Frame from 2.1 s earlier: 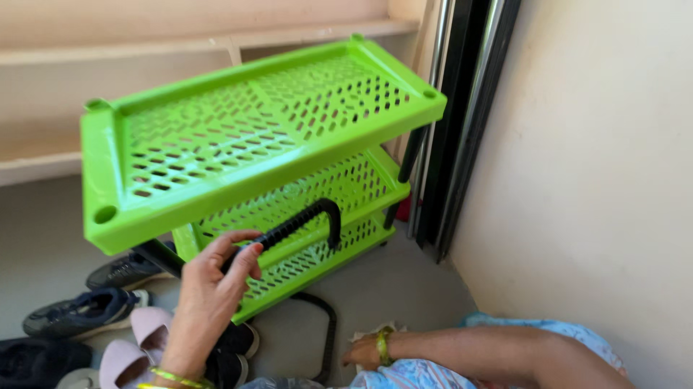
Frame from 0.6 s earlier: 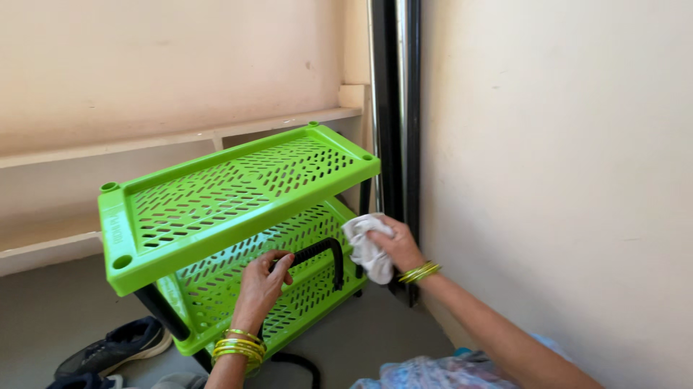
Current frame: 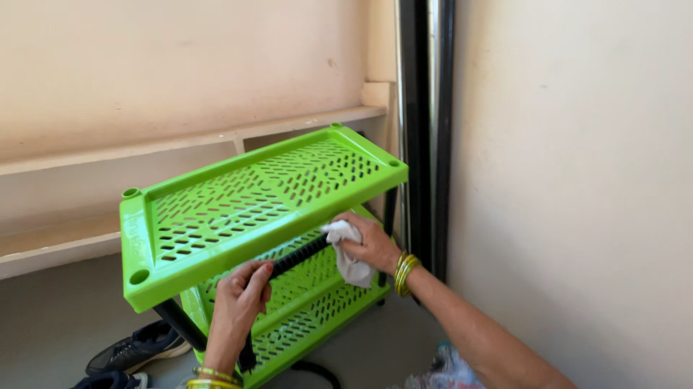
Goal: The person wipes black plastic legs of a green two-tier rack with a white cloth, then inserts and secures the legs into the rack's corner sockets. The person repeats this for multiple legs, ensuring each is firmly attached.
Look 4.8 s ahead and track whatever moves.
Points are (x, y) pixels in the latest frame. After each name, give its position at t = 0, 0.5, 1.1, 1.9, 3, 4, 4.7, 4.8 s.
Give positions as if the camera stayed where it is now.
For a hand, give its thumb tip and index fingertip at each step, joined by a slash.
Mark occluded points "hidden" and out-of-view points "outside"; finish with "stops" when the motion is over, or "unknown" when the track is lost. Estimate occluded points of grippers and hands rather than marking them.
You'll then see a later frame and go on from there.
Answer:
black U-shaped plastic rack leg: (290, 260) (275, 289) (268, 292) (274, 315) (272, 299) (265, 295) (266, 292) (266, 286)
white cloth: (348, 249) (311, 261) (325, 252) (299, 288) (313, 267) (334, 257) (337, 258) (347, 257)
left hand: (268, 267)/(277, 264) (252, 301)/(262, 294) (275, 303)/(273, 299) (291, 309)/(287, 303) (283, 297)/(286, 302) (273, 299)/(278, 300) (280, 294)/(275, 278) (270, 300)/(259, 286)
right hand: (337, 245)/(329, 224) (312, 275)/(296, 249) (321, 267)/(305, 246) (306, 298)/(290, 275) (309, 273)/(301, 256) (321, 260)/(316, 243) (324, 258)/(319, 242) (329, 249)/(326, 236)

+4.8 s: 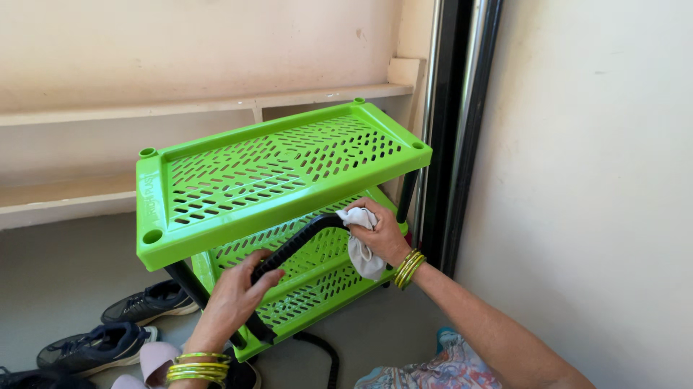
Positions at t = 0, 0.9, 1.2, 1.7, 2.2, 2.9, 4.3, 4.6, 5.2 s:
black U-shaped plastic rack leg: (277, 257) (294, 273) (300, 266) (298, 259) (313, 252) (318, 258) (313, 264) (317, 282) (301, 262)
white cloth: (362, 238) (352, 253) (362, 243) (365, 237) (349, 269) (325, 317) (396, 250) (345, 274) (382, 262)
left hand: (281, 272)/(270, 257) (295, 284)/(290, 279) (299, 278)/(291, 271) (295, 272)/(289, 271) (305, 266)/(314, 266) (314, 258)/(326, 260) (316, 271)/(309, 262) (331, 282)/(326, 270) (311, 267)/(301, 258)
right hand: (344, 228)/(342, 214) (343, 251)/(338, 239) (353, 244)/(346, 227) (365, 241)/(362, 209) (350, 278)/(343, 247) (327, 324)/(313, 303) (388, 216)/(390, 207) (339, 283)/(335, 256) (363, 250)/(362, 239)

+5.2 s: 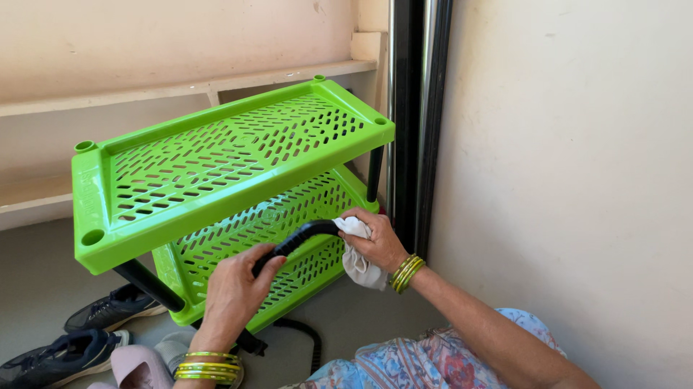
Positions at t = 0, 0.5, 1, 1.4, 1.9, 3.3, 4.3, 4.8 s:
black U-shaped plastic rack leg: (273, 254) (272, 254) (276, 253) (283, 258) (271, 252) (307, 271) (295, 267) (296, 262)
white cloth: (358, 249) (360, 252) (351, 250) (357, 250) (362, 246) (306, 256) (339, 244) (348, 239)
left hand: (283, 258)/(274, 250) (279, 259)/(270, 249) (280, 259)/(273, 251) (290, 261)/(284, 254) (281, 255)/(272, 247) (316, 283)/(312, 275) (302, 276)/(297, 264) (301, 271)/(298, 258)
right hand: (339, 237)/(337, 226) (340, 239)/(336, 220) (333, 248)/(330, 222) (334, 243)/(335, 229) (341, 235)/(340, 218) (297, 275)/(294, 231) (331, 232)/(329, 214) (344, 222)/(341, 207)

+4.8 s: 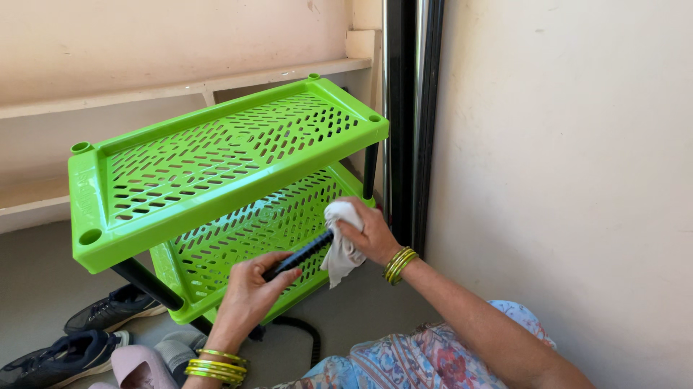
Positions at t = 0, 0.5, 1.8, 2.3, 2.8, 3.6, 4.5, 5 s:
black U-shaped plastic rack leg: (290, 261) (291, 266) (291, 254) (299, 253) (294, 248) (288, 247) (308, 274) (280, 256)
white cloth: (342, 238) (334, 239) (327, 227) (335, 229) (339, 217) (348, 222) (347, 221) (286, 277)
left hand: (295, 271)/(292, 258) (299, 274)/(294, 264) (303, 259)/(296, 245) (307, 261)/(301, 250) (295, 261)/(290, 246) (285, 266)/(283, 250) (307, 260)/(328, 266) (267, 246)/(284, 241)
right hand: (337, 221)/(334, 207) (324, 232)/(324, 214) (317, 233)/(314, 202) (321, 226)/(320, 201) (331, 197)/(330, 182) (346, 191)/(342, 188) (340, 201)/(335, 196) (286, 292)/(277, 265)

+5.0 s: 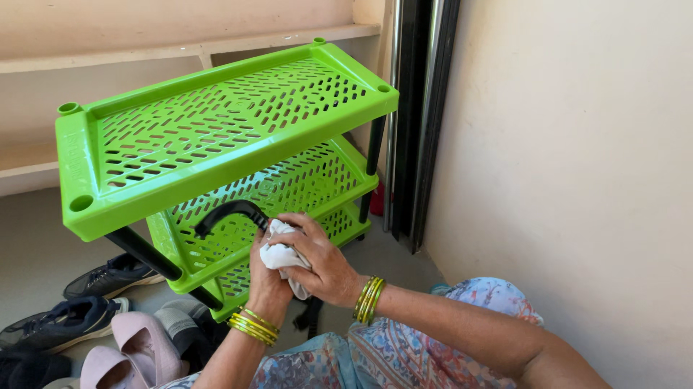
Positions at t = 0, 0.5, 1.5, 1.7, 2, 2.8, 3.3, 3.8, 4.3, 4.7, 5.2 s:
black U-shaped plastic rack leg: (277, 233) (266, 222) (266, 252) (268, 255) (245, 249) (268, 248) (252, 248) (256, 244) (235, 247) (236, 245) (265, 259)
white cloth: (284, 254) (319, 242) (315, 238) (302, 243) (322, 230) (320, 234) (329, 229) (325, 224) (335, 236) (332, 243) (310, 250)
left hand: (264, 223)/(282, 218) (272, 214)/(283, 211) (281, 249)/(273, 253) (286, 250)/(276, 248) (261, 239)/(255, 242) (282, 245)/(275, 249) (271, 235)/(262, 241) (273, 238)/(268, 244) (254, 236)/(250, 254) (256, 234)/(254, 251) (284, 253)/(277, 258)
right hand: (283, 270)/(274, 241) (308, 251)/(312, 213) (307, 244)/(299, 223) (308, 248)/(293, 226) (315, 230)/(307, 212) (314, 242)/(306, 219) (325, 229)/(316, 210) (318, 230)/(309, 206) (323, 245)/(314, 218) (318, 250)/(311, 225) (311, 257)/(295, 230)

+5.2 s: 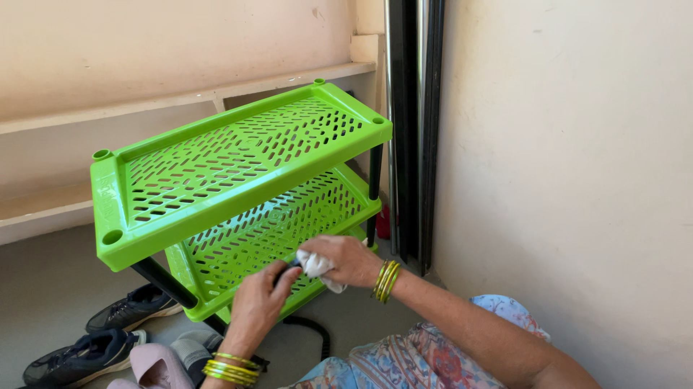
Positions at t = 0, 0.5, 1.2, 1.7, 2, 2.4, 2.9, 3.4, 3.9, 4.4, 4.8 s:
black U-shaped plastic rack leg: (277, 279) (275, 276) (271, 278) (311, 276) (277, 270) (294, 303) (243, 289) (258, 293) (179, 267) (99, 131) (77, 133)
white cloth: (318, 268) (348, 232) (300, 305) (342, 271) (344, 262) (328, 287) (341, 300) (346, 333) stops
left hand: (294, 272)/(288, 278) (290, 274)/(292, 273) (247, 254)/(261, 253) (308, 286)/(295, 266) (290, 277)/(275, 273) (311, 308)/(293, 303) (256, 289)/(236, 293) (268, 300)/(250, 298) (116, 282)/(86, 257) (99, 137)/(69, 110) (89, 114)/(83, 106)
right hand: (320, 275)/(304, 250) (334, 239)/(331, 215) (303, 325)/(283, 286) (338, 281)/(320, 256) (342, 282)/(329, 255) (326, 311)/(313, 283) (344, 316)/(331, 291) (325, 314)/(312, 306) (302, 334)/(273, 303) (191, 239)/(172, 196) (130, 233)/(112, 192)

